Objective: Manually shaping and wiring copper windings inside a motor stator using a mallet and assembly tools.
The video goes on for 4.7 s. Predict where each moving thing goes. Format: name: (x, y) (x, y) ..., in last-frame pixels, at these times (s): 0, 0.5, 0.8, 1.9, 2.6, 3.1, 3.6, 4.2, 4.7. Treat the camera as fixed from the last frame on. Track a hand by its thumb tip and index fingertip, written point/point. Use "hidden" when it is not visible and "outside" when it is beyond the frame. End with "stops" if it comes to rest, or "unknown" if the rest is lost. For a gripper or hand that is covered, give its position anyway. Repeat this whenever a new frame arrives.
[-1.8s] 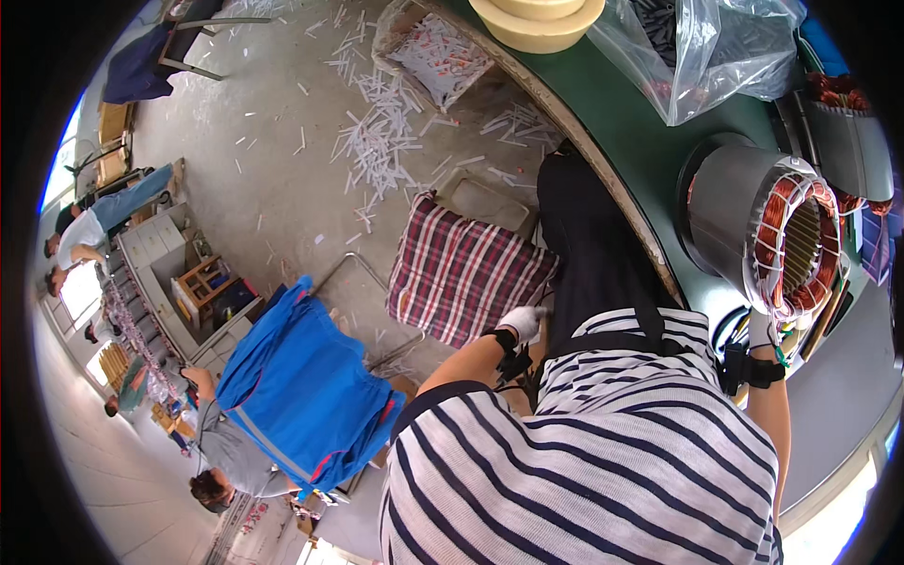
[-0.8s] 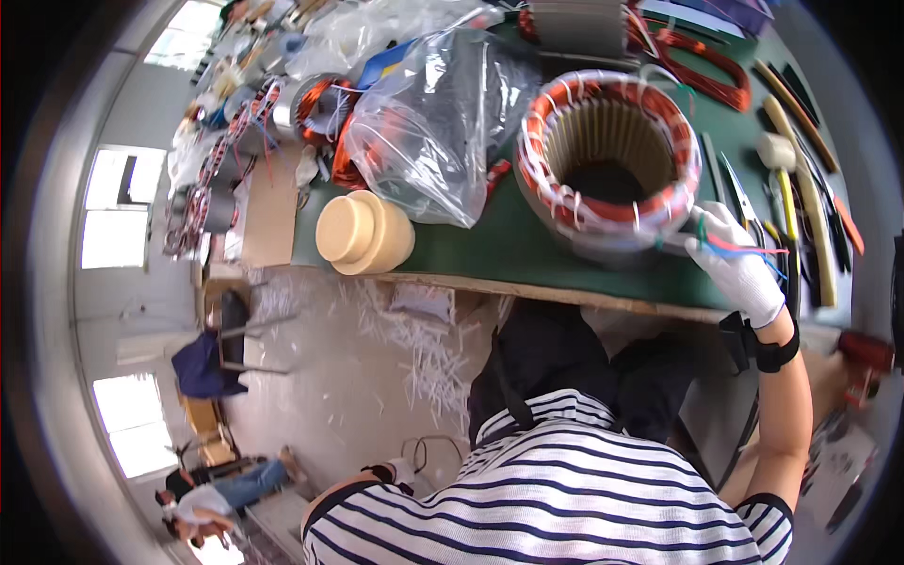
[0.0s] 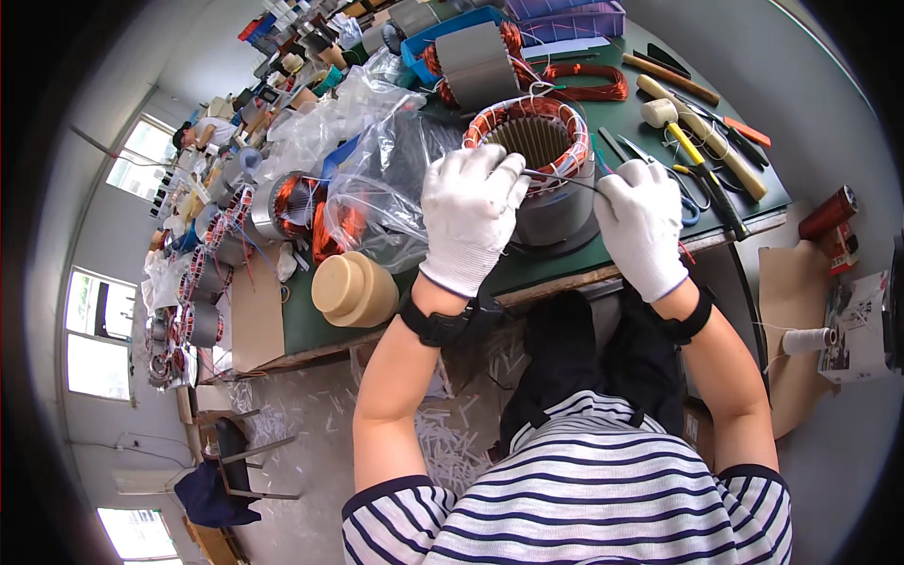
copper-wound stator with coloured lead wires: (541, 167) (555, 166) (539, 162) (530, 160) (550, 181) (529, 163) (544, 146) (549, 166) (545, 166)
left hand: (522, 185)/(518, 165) (551, 149)/(550, 139) (532, 149)/(533, 138) (544, 229)/(557, 208) (574, 139)/(572, 135) (511, 202)/(496, 153) (562, 229)/(531, 159) (394, 246)/(389, 236) (415, 186)/(420, 178)
right hand: (603, 199)/(609, 195) (611, 175)/(621, 154) (552, 224)/(540, 199) (617, 218)/(615, 207) (583, 186)/(585, 185) (558, 219)/(553, 194) (586, 194)/(583, 176) (621, 188)/(605, 165) (616, 191)/(595, 165)

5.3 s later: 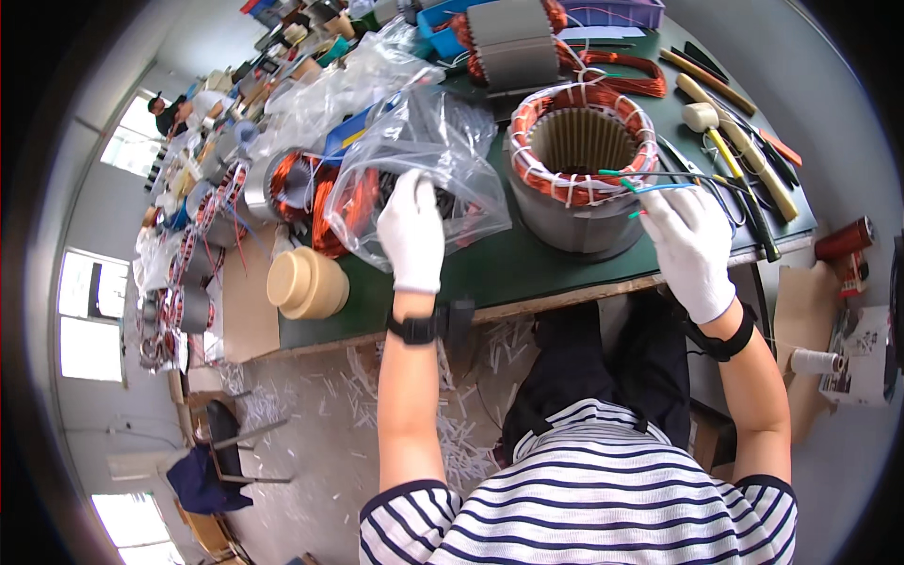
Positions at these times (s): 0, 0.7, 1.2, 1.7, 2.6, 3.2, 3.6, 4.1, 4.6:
copper-wound stator with coloured lead wires: (581, 167) (587, 154) (589, 150) (583, 145) (581, 151) (578, 170) (573, 170) (579, 165) (580, 153)
short dark grey insulating sleeve: hidden (586, 168) (621, 178) (623, 180) (627, 182) (602, 176) stops
short dark grey insulating sleeve: hidden hidden hidden hidden hidden hidden hidden (449, 190) (590, 193)
left hand: (426, 183)/(421, 171) (560, 184)/(568, 162) (597, 189)/(598, 175) (618, 195)/(614, 190) (618, 199)/(611, 162) (455, 200)/(452, 199) (451, 205)/(450, 199) (475, 187)/(471, 174) (582, 203)/(585, 171)
right hand: (648, 218)/(644, 193) (622, 192)/(625, 181) (627, 208)/(629, 187) (647, 201)/(644, 186) (662, 192)/(656, 169) (640, 223)/(632, 198) (631, 210)/(627, 186) stops

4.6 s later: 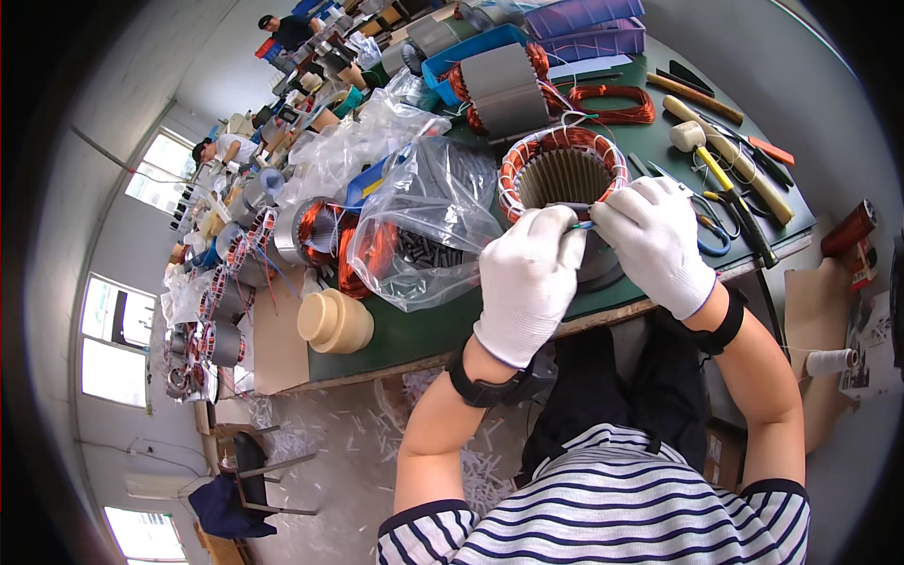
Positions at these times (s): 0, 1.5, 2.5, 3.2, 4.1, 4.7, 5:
left hand: (567, 235)/(567, 206) (582, 223)/(575, 220) (576, 263)/(557, 203) (591, 262)/(554, 207) (582, 254)/(576, 246) (443, 257)/(438, 255) (441, 264)/(438, 261)
right hand: (611, 234)/(602, 218) (630, 237)/(630, 220) (600, 244)/(606, 238) (641, 207)/(632, 223) (618, 252)/(609, 236) stops

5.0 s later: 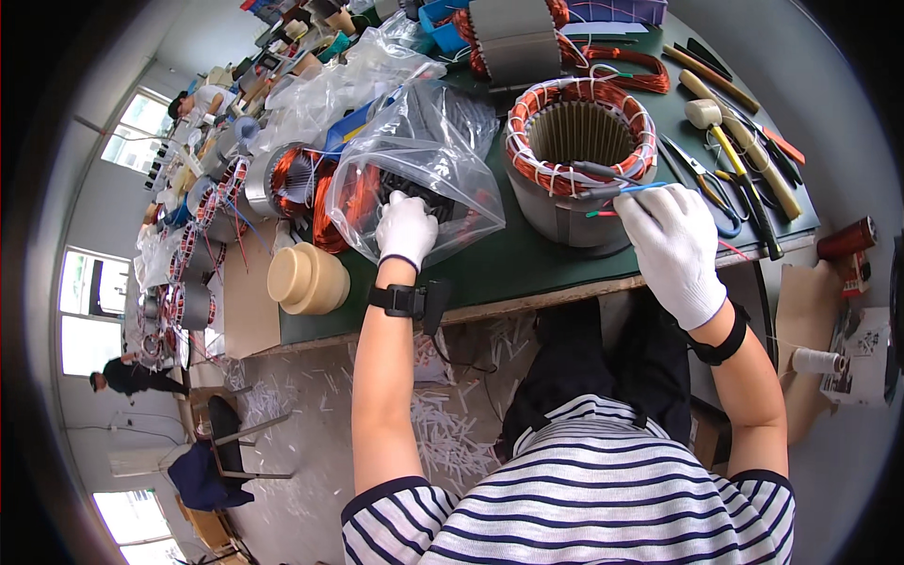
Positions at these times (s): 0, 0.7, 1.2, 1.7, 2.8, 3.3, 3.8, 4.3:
copper-wound stator with coloured lead wires: (579, 162) (579, 162) (581, 159) (588, 159) (598, 155) (595, 156) (602, 152) (603, 160)
short dark grey insulating sleeve: hidden hidden (547, 206) (587, 206) (647, 204) stops
left hand: (426, 219)/(423, 215) (469, 208)/(460, 200) (555, 206)/(540, 185) (577, 205)/(575, 200) (602, 235)/(553, 157) (619, 227)/(582, 166) (633, 226)/(589, 160) (741, 328)/(745, 225)
right hand: (638, 226)/(624, 201) (632, 225)/(619, 203) (634, 228)/(619, 201) (634, 227)/(628, 206) (708, 166)/(710, 163) (717, 150)/(713, 150) (701, 127)/(700, 126) (864, 251)/(866, 232)

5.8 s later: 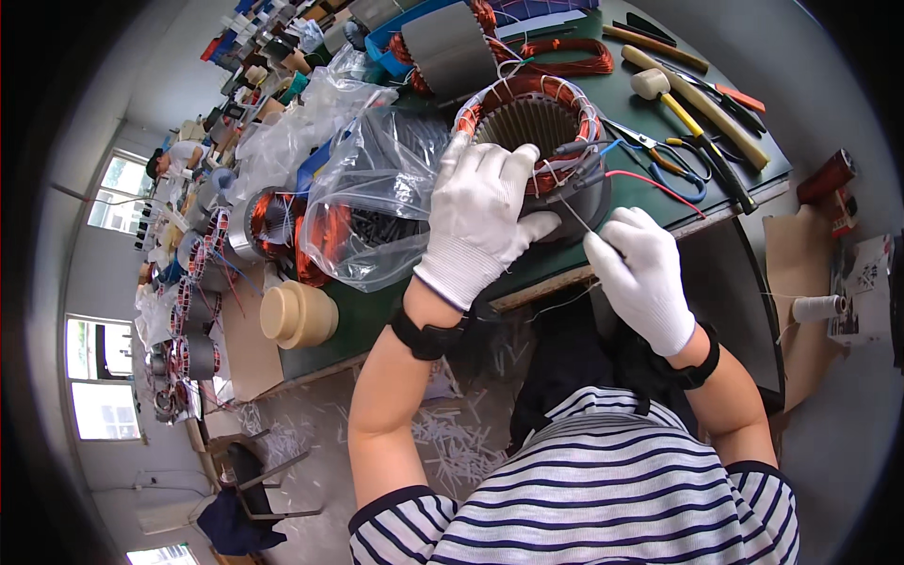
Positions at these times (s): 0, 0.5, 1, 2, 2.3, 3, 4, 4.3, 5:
length of white binding string: (582, 226) (554, 225) (555, 226) (558, 209) (560, 229) (559, 206) (556, 248) (560, 216) (566, 221)
left hand: (544, 219)/(534, 145) (544, 195)/(504, 79) (575, 267)/(586, 245) (542, 246)/(559, 253) (551, 284)/(547, 266) (564, 233)/(573, 235) (532, 261)/(532, 247) (545, 261)/(544, 237) (545, 286)/(544, 281)
right hand: (594, 243)/(609, 259) (652, 122)/(647, 80) (568, 332)/(541, 327) (580, 236)/(582, 221) (587, 254)/(585, 247) (563, 290)/(559, 279) (565, 244)/(554, 238) (560, 248)/(554, 240) (582, 203)/(593, 200)

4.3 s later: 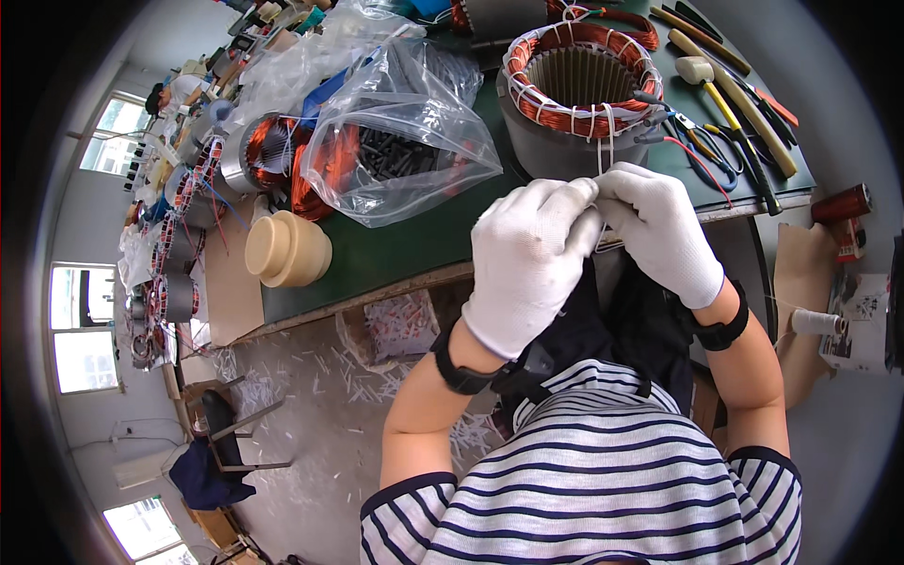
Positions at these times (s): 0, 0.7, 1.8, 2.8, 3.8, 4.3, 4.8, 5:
length of white binding string: (605, 169) (606, 178) (592, 180) (592, 170) (574, 173) (571, 185) (584, 175) (583, 195)
left hand: (583, 214)/(587, 188) (576, 242)/(574, 237) (582, 219)/(582, 201) (574, 205)/(569, 199) (540, 217)/(544, 213) (538, 207)/(540, 191) (554, 217)/(561, 203) (556, 207)/(557, 203)
right hand: (599, 204)/(592, 194) (624, 162)/(637, 161) (605, 206)/(604, 192) (600, 203)/(594, 183) (564, 236)/(550, 206) (574, 228)/(567, 216) (584, 218)/(579, 211) (604, 205)/(594, 191)

